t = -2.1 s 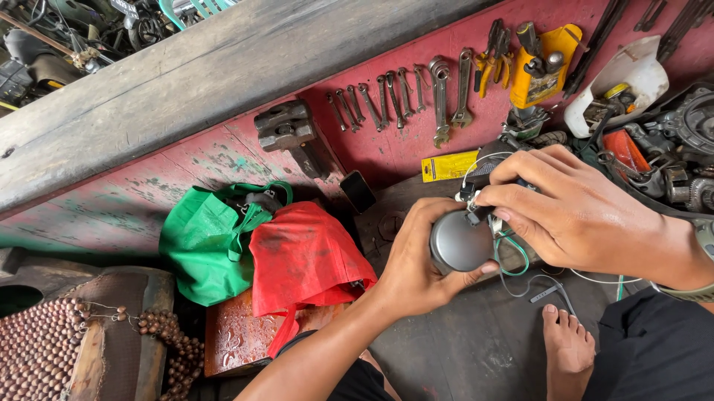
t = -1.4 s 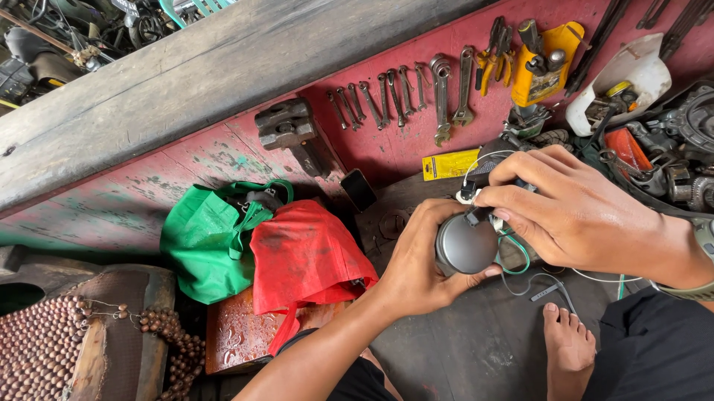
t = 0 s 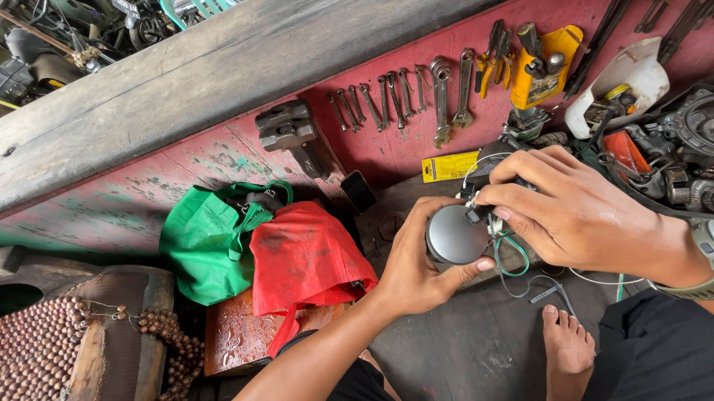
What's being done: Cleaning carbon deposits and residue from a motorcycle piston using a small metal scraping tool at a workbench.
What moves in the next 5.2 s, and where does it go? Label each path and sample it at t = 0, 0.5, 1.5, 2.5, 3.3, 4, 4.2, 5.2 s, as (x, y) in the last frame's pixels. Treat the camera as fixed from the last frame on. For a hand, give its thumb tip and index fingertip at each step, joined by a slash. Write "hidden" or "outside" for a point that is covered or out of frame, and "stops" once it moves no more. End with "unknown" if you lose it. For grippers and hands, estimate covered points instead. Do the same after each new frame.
silver motorcycle piston: (457, 236) (456, 234) (445, 226) (446, 225) stops
left hand: (489, 264)/(459, 207) (488, 262)/(458, 205) (476, 248)/(450, 200) (474, 243)/(453, 206) (476, 248)/(457, 210) (469, 244)/(461, 212) stops

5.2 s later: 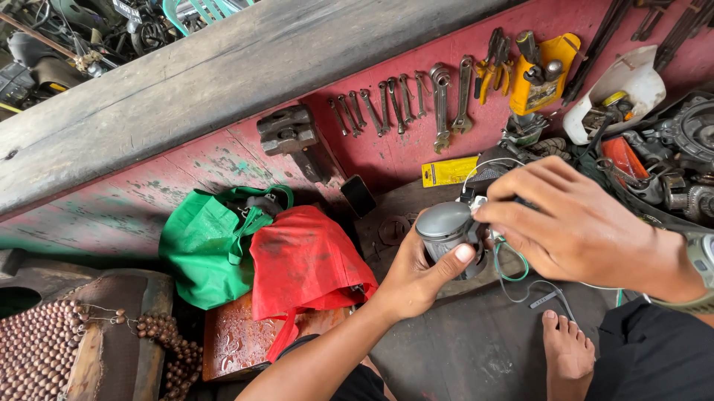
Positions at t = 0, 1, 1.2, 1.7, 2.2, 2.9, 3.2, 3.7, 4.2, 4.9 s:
small dark scraping tool with blue handle: (484, 225) (472, 230) (474, 224) (473, 233) (478, 223) (476, 225) (479, 226) (483, 214) (484, 209) (488, 197)
left hand: (469, 250)/(468, 220) (463, 247)/(456, 205) (464, 246)/(461, 208) (471, 257)/(461, 210) (477, 262)/(462, 214) (474, 257)/(457, 214) (462, 254)/(456, 211) (446, 232)/(455, 205) (441, 227)/(460, 213) (413, 213)/(455, 195)
right hand: (498, 222)/(482, 213) (491, 225)/(478, 212) (492, 218)/(479, 207) (493, 230)/(486, 219) (495, 220)/(486, 208) (494, 222)/(485, 211) (495, 222)/(488, 210) (498, 213)/(493, 201) (498, 211)/(491, 195) (504, 198)/(498, 185)

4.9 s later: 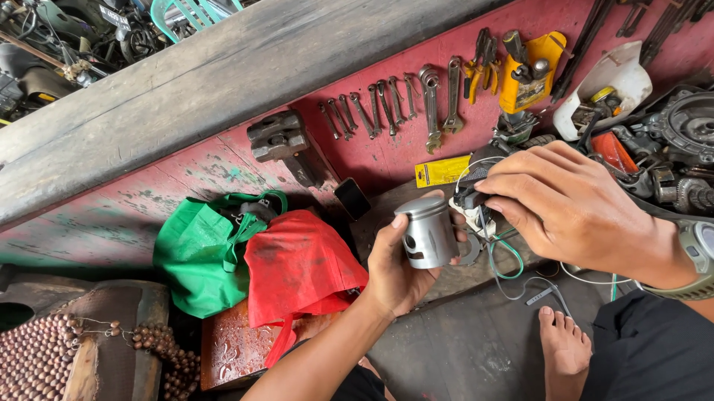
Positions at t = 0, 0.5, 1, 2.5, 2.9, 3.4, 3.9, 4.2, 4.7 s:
silver motorcycle piston: (427, 232) (418, 234) (420, 234) (432, 229) (438, 230) (437, 234) (438, 238) (438, 240) (444, 236)
small dark scraping tool with blue handle: (475, 199) (480, 193) (480, 192) (486, 192) (472, 214) (464, 232) (467, 221) (468, 222) (473, 215)
left hand: (403, 217)/(444, 197) (386, 214)/(441, 204) (386, 213)/(443, 190) (413, 207)/(450, 204) (417, 212)/(461, 206) (426, 220)/(452, 202) (428, 224)/(460, 209) (431, 227)/(458, 209) (434, 219)/(465, 207)
right hand: (491, 199)/(485, 186) (495, 191)/(489, 180) (496, 191)/(490, 179) (495, 200)/(488, 181) (485, 217)/(473, 201) (478, 233)/(464, 218) (485, 219)/(473, 206) (484, 222)/(472, 207) (489, 215)/(475, 201)

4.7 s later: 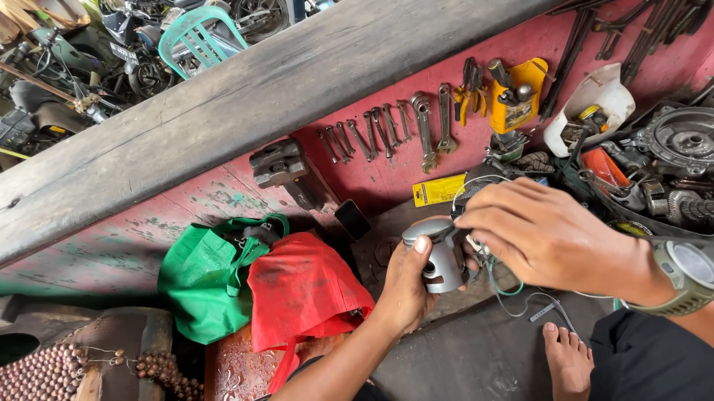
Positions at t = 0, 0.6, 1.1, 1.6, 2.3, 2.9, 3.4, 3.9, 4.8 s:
silver motorcycle piston: (436, 254) (432, 250) (425, 245) (418, 256) (433, 253) (431, 245) (430, 248) (431, 245) (436, 252)
small dark scraping tool with blue handle: (461, 234) (464, 220) (475, 205) (473, 209) (463, 227) (471, 211) (466, 220) (462, 228) (470, 220)
left hand: (425, 239)/(455, 226) (408, 233)/(458, 226) (391, 232)/(445, 213) (379, 240)/(445, 225) (415, 237)/(464, 234) (410, 233)/(438, 193) (416, 236)/(443, 196) (421, 235)/(435, 194) (427, 248)/(439, 203)
right hand: (475, 233)/(462, 221) (480, 223)/(471, 209) (491, 208)/(479, 192) (489, 213)/(477, 197) (481, 230)/(468, 214) (484, 215)/(472, 199) (477, 226)/(466, 208) (476, 231)/(464, 215) (482, 222)/(470, 206)

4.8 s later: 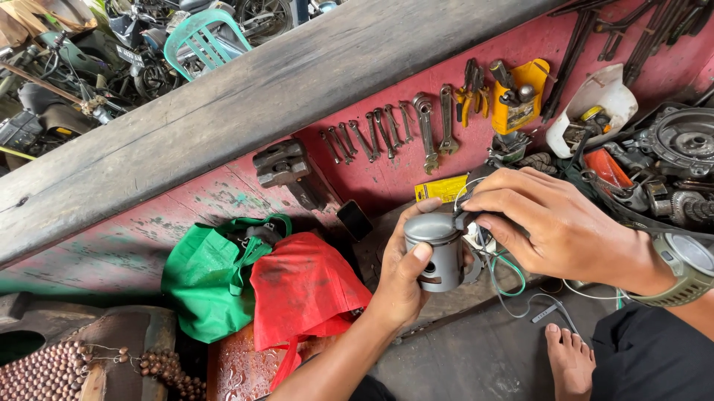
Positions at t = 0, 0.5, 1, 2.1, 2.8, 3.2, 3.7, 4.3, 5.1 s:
silver motorcycle piston: (435, 251) (415, 245) (414, 247) (424, 252) stops
small dark scraping tool with blue handle: (469, 218) (472, 209) (468, 210) (455, 231) (456, 227) (457, 226) (456, 234) (452, 246) (452, 237)
left hand: (426, 247)/(439, 203) (385, 232)/(432, 216) (384, 238)/(434, 214) (401, 242)/(444, 219) (405, 243)/(448, 220) (420, 241)/(449, 219) (416, 249)/(445, 222) (416, 249)/(443, 225) (417, 245)/(440, 219)
right hand: (481, 220)/(469, 204) (485, 213)/(474, 199) (484, 211)/(473, 198) (470, 233)/(457, 219) (471, 230)/(459, 216) (470, 226)/(460, 213) (468, 234)/(453, 221) (465, 242)/(453, 232) (465, 236)/(452, 224)

